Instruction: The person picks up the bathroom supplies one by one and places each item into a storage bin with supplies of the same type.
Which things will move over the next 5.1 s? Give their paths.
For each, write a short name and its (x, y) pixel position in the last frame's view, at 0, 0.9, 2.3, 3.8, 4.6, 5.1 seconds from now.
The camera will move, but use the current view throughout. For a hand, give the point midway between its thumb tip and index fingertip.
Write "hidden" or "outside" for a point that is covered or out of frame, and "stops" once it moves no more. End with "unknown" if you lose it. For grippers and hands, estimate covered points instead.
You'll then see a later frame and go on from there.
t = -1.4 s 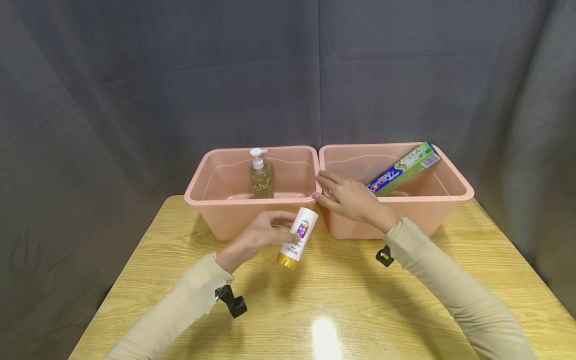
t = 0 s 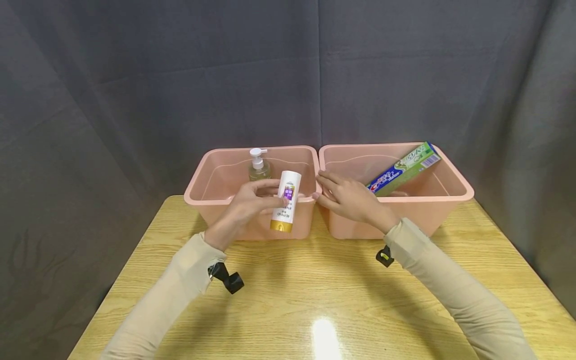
small white hair conditioner bottle with gold cap: (285, 201) (281, 186) (273, 173) (275, 178) hidden hidden
left hand: (286, 192) (280, 179) (272, 168) (275, 174) stops

